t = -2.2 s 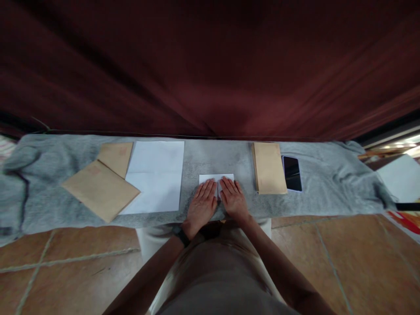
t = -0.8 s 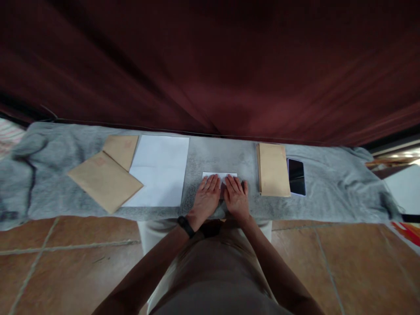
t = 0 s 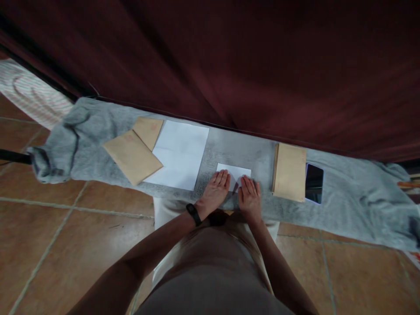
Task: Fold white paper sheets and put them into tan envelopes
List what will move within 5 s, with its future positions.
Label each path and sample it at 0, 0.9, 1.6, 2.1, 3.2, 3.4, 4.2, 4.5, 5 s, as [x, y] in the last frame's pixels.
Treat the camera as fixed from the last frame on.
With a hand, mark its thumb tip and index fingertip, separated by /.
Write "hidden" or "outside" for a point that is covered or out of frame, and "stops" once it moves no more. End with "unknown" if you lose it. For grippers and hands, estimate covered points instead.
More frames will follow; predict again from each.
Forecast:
folded white paper: [233, 179] [233, 178] [233, 178] [233, 178] [235, 179] [235, 179] [241, 171] stops
left hand: [225, 188]/[230, 177] [221, 195]/[223, 184] [219, 197]/[222, 187] [217, 181]/[220, 172] [225, 176]/[224, 173] [223, 169]/[222, 171] [226, 174]/[226, 171] stops
right hand: [240, 191]/[240, 179] [240, 198]/[238, 185] [242, 198]/[240, 186] [250, 185]/[250, 178] [250, 180]/[246, 183] [249, 180]/[246, 183] [257, 172]/[253, 172] [258, 177]/[264, 168] [239, 183]/[238, 171]

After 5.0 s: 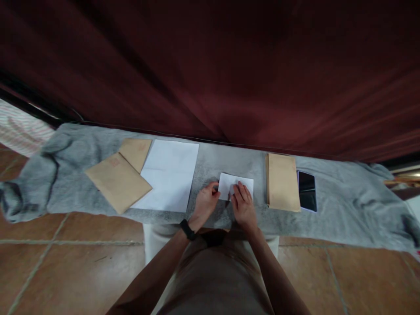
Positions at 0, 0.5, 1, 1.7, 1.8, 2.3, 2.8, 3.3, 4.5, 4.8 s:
left hand: [218, 194]/[221, 186] [218, 194]/[219, 185] [218, 194]/[219, 186] [228, 194]/[230, 184] [231, 196]/[231, 185] [231, 197]/[234, 187] [235, 198]/[239, 188] [232, 208]/[239, 198] [232, 197]/[232, 186] [232, 196]/[237, 184]
right hand: [233, 198]/[232, 186] [232, 199]/[232, 186] [232, 199]/[232, 187] [236, 200]/[235, 187] [240, 200]/[238, 187] [241, 198]/[238, 188] [246, 194]/[244, 184] [246, 195]/[244, 184] [241, 208]/[237, 197] [245, 199]/[239, 190]

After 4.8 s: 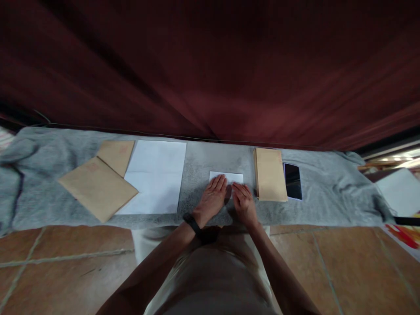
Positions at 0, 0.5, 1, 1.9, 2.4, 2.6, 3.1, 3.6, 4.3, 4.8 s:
tan envelope: [99, 188] [99, 188] [99, 188] [99, 188] [99, 188] [99, 188] [101, 190] [94, 184] [176, 179] [177, 177]
left hand: [223, 192]/[227, 181] [221, 196]/[228, 185] [221, 211]/[223, 197] [219, 213]/[219, 198] [218, 212]/[220, 200] [202, 203]/[204, 192] [87, 197]/[69, 199] [91, 195]/[86, 198] [182, 200]/[179, 196] [185, 200]/[201, 170]
right hand: [235, 195]/[229, 186] [235, 191]/[233, 181] [237, 194]/[236, 183] [237, 206]/[231, 197] [225, 195]/[224, 183] stops

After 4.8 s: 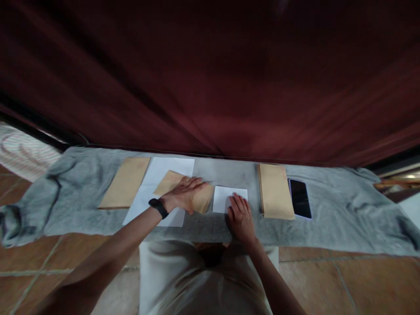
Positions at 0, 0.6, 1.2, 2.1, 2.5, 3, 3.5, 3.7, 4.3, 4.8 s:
tan envelope: [184, 191] [181, 197] [177, 196] [169, 193] stops
left hand: [190, 214]/[207, 184] [193, 215]/[205, 187] [191, 210]/[202, 183] [218, 214]/[224, 200] [224, 207]/[228, 194] [224, 210]/[229, 198] [222, 222]/[225, 209] [220, 226]/[222, 211] [229, 217]/[230, 205] [230, 212]/[232, 200]
right hand: [231, 209]/[229, 198] [231, 209]/[229, 198] [231, 209]/[229, 198] [231, 210]/[229, 197] [232, 209]/[229, 197] [242, 210]/[239, 198] [232, 221]/[230, 207] [236, 225]/[235, 210] [235, 207]/[231, 198] [236, 203]/[235, 192]

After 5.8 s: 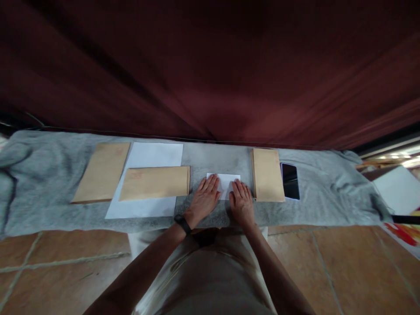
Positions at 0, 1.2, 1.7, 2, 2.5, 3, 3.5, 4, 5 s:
left hand: [220, 193]/[219, 180] [210, 199]/[216, 193] [206, 183]/[205, 176] [204, 189]/[202, 175] [205, 181]/[208, 174] [220, 194]/[222, 182] [219, 194]/[222, 180] [221, 194]/[220, 179] [217, 201]/[213, 184]
right hand: [232, 195]/[232, 183] [234, 199]/[235, 186] [242, 187]/[237, 189] [238, 182]/[235, 182] [226, 189]/[223, 179] [226, 192]/[222, 179] [221, 185]/[217, 177] [225, 189]/[225, 177] [231, 193]/[232, 181]

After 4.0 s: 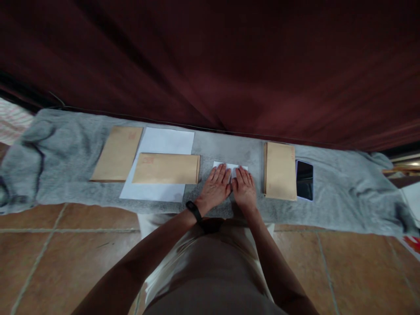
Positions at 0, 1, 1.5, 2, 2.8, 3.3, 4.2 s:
left hand: [229, 186]/[230, 171] [225, 193]/[222, 175] [225, 206]/[222, 187] [224, 204]/[220, 187] [224, 204]/[223, 186] [223, 204]/[222, 187] [220, 206]/[218, 186]
right hand: [234, 181]/[235, 170] [240, 186]/[242, 174] [240, 186]/[241, 174] [220, 184]/[220, 173] [238, 191]/[240, 178] [229, 200]/[229, 187] [235, 199]/[236, 185]

